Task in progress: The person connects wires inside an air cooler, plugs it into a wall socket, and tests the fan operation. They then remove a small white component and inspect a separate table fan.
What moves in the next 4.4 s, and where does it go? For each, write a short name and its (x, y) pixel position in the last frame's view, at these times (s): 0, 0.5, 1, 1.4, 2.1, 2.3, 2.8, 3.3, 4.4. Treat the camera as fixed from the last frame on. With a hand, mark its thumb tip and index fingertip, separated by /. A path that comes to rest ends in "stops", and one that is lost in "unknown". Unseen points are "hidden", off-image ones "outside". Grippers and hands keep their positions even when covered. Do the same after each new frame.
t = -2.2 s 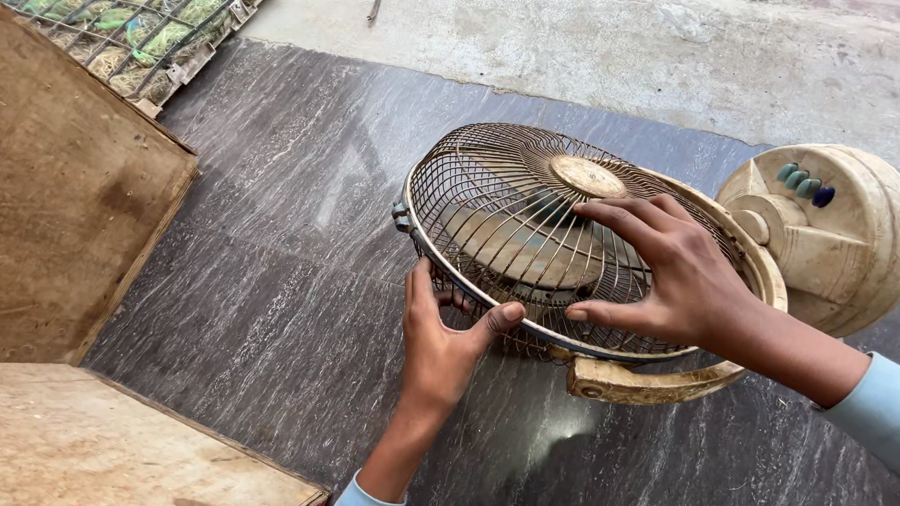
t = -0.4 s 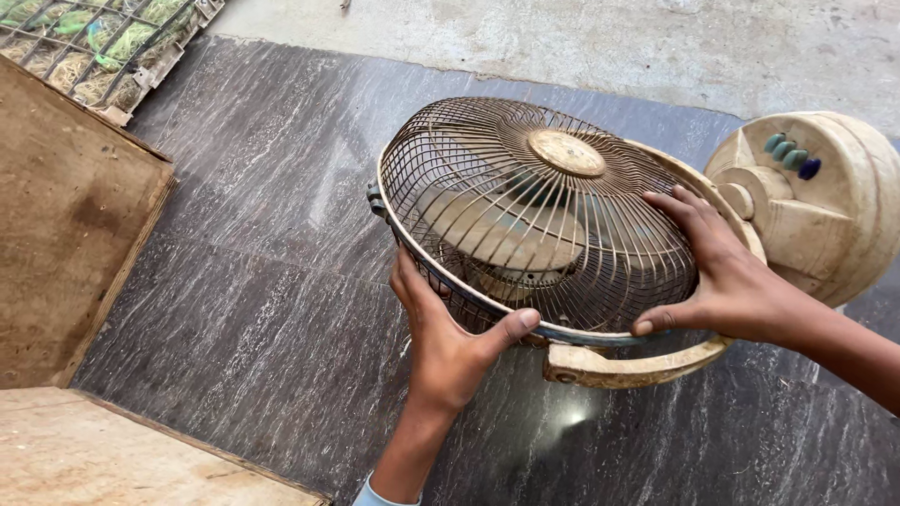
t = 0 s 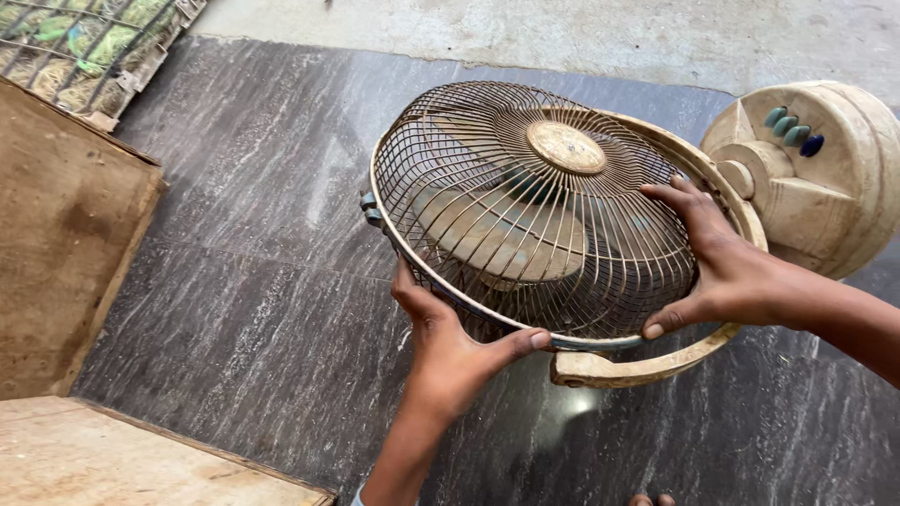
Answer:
beige table fan with wire cage: (596, 219) (602, 215) (600, 208) (607, 202) (595, 189) (596, 191) (601, 195) (616, 208) (621, 213)
left hand: (542, 334)/(404, 255) (529, 304)/(416, 251) (509, 291)/(459, 249) (521, 269)/(482, 239) (519, 258)/(480, 233) (521, 256)/(485, 239) (485, 246)/(483, 241) (518, 290)/(510, 282) (444, 229)/(450, 233)
right hand: (642, 336)/(646, 186) (660, 316)/(634, 182) (585, 328)/(569, 177) (592, 308)/(580, 167) (558, 280)/(554, 173) (549, 276)/(552, 180) (555, 284)/(565, 168) (502, 267)/(525, 113) (445, 240)/(475, 149)

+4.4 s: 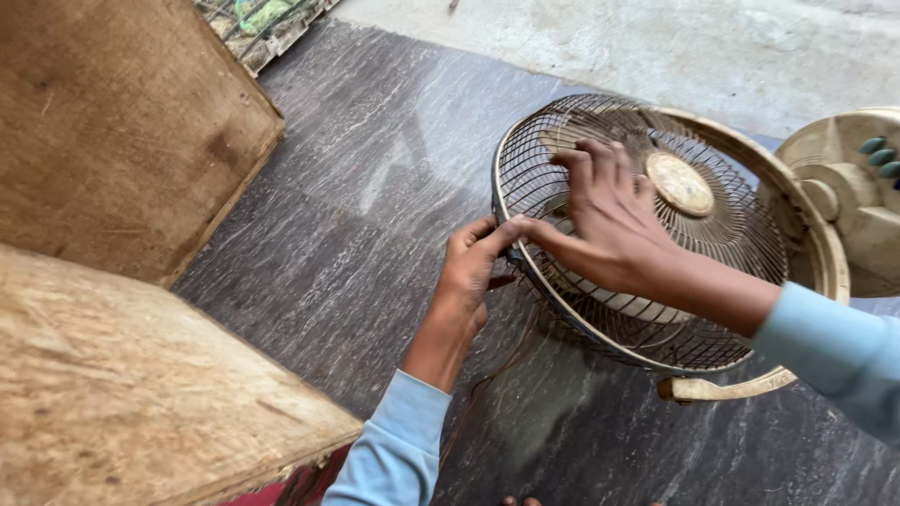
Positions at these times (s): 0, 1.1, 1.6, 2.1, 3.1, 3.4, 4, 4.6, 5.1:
beige table fan with wire cage: (689, 239) (690, 237) (694, 231) (696, 231) (682, 220) (680, 221) (685, 226) stops
left hand: (517, 221)/(519, 228) (526, 242)/(532, 240) (543, 251)/(545, 241) (557, 253)/(555, 245) (541, 277)/(550, 254) (537, 277)/(546, 254) (516, 238)/(548, 259) (512, 246)/(552, 262) (537, 259)/(553, 249)
right hand: (520, 229)/(562, 156) (512, 206)/(555, 132) (532, 209)/(575, 142) (541, 212)/(590, 149) (543, 220)/(588, 157) (540, 223)/(584, 162) (541, 218)/(586, 161) (549, 214)/(591, 165) (554, 213)/(593, 164)

